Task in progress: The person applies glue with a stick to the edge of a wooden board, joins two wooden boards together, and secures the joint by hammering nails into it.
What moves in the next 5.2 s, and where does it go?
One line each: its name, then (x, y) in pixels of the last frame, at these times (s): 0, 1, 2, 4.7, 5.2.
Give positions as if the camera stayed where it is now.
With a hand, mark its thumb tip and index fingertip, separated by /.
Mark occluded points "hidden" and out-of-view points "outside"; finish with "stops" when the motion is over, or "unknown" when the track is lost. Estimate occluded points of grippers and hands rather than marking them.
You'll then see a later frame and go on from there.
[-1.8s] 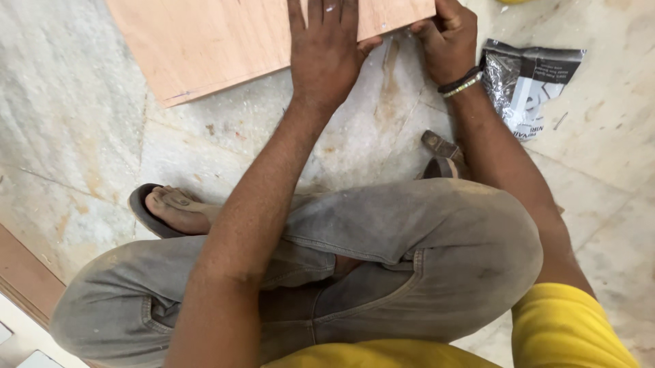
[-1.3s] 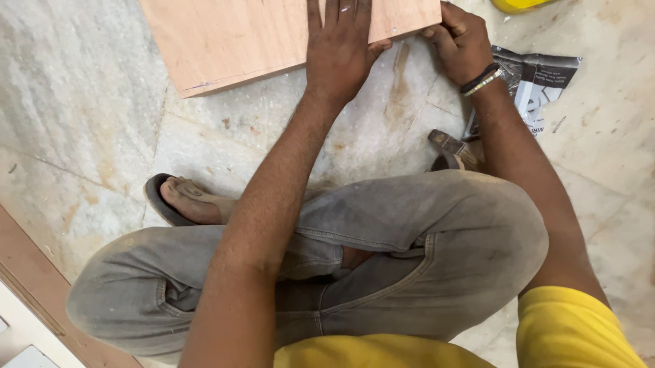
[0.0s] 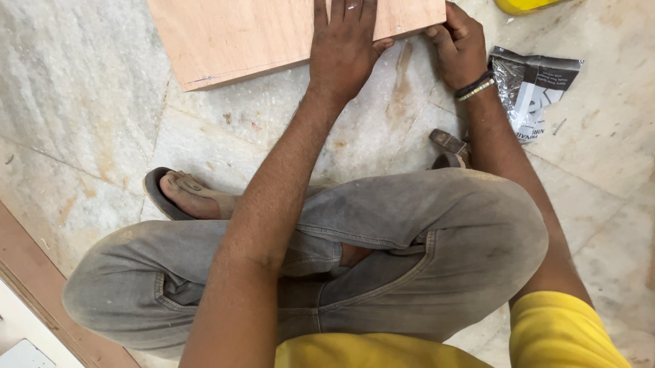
L-shaped joined plywood boards: (281, 33) (281, 33) (281, 33) (141, 14) (67, 101)
hammer with wooden handle: (458, 150) (458, 150) (458, 150) hidden outside
left hand: (395, 42)/outside (386, 46)/outside (389, 47)/outside outside outside
right hand: (427, 25)/(427, 3) (429, 31)/(425, 18) (528, 122)/(532, 97) (508, 98)/(513, 69) outside

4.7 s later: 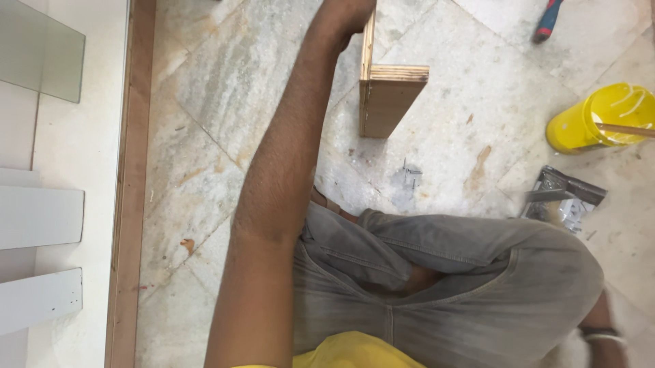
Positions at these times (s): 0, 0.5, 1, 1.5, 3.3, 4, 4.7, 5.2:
L-shaped joined plywood boards: (381, 77) (381, 82) (366, 76) (368, 77) (361, 79) (362, 63) (359, 69) (365, 71)
hammer with wooden handle: hidden (517, 48) (502, 9) (446, 42) (438, 89) (447, 81) (453, 79) (445, 86)
left hand: outside outside outside outside outside (384, 110)/(384, 33) (372, 107)/(375, 34) (375, 117)/(374, 32)
right hand: (534, 200)/(536, 187) (549, 105)/(539, 90) (507, 59)/(517, 9) (493, 70)/(492, 25) (494, 107)/(487, 65) (453, 121)/(459, 82) (462, 124)/(467, 100) (458, 129)/(460, 105)

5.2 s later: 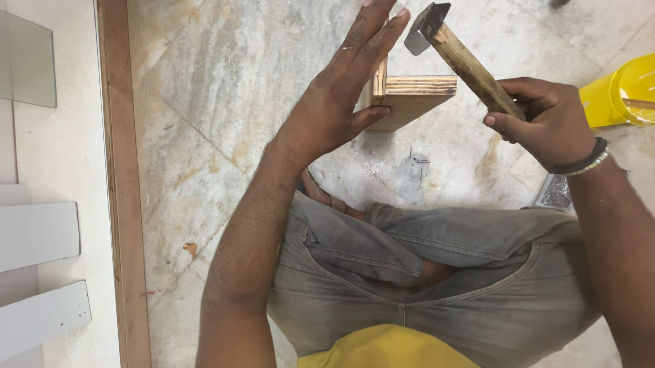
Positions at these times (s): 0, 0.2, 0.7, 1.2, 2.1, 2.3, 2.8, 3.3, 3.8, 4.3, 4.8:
L-shaped joined plywood boards: (395, 82) (420, 75) hidden hidden (478, 20) (458, 37) (438, 106) (422, 107) stops
hammer with wooden handle: (471, 72) (477, 71) (542, 178) (504, 199) stops
left hand: (396, 119)/(399, 25) (395, 114)/(405, 24) (415, 118)/(413, 35) (408, 81)/(426, 21) (365, 66)/(331, 73) (361, 77)/(324, 74) (354, 95)/(330, 80) (350, 102)/(333, 83) (401, 139)/(369, 95) (396, 141)/(377, 97) (391, 138)/(384, 100)
right hand: (487, 121)/(488, 92) (494, 121)/(494, 90) (557, 209)/(560, 189) (579, 119)/(573, 100) (579, 36)/(564, 35) (533, 97)/(531, 98) (513, 111)/(513, 119) (431, 142)/(433, 135) (404, 176)/(397, 174) (407, 177)/(405, 172) (434, 125)/(432, 130)

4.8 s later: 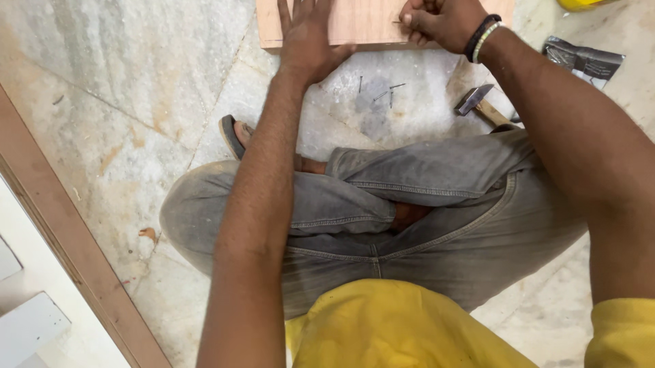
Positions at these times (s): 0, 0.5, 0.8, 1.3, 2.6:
hammer with wooden handle: (493, 116) (493, 116) (493, 116) (531, 103) (457, 23)
left hand: (354, 46)/outside (403, 29)/(396, 25) (393, 26)/(390, 25) (392, 31)/(389, 30) (392, 35)/(386, 28)
right hand: (405, 17)/(404, 24) (414, 11)/(413, 28) (520, 85)/(523, 84) (546, 132)/(548, 129) (482, 70)/(473, 28)

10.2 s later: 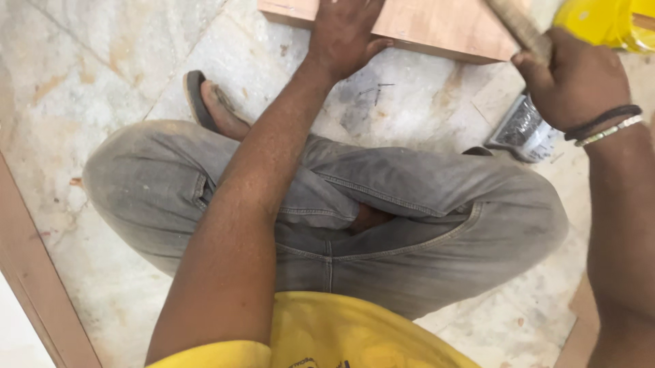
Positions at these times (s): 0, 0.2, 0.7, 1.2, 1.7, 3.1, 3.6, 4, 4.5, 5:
L-shaped joined plywood boards: (404, 22) (404, 22) (404, 22) (404, 22) (404, 22) outside outside outside hidden hidden
hammer with wooden handle: (517, 25) (464, 57) (511, 33) (484, 149) (482, 154) stops
right hand: (515, 65)/(539, 77) (483, 77)/(506, 87) (518, 78)/(544, 88) (529, 183)/(526, 171) (534, 1)/(549, 8) outside/(527, 9) outside/(556, 4) outside outside outside

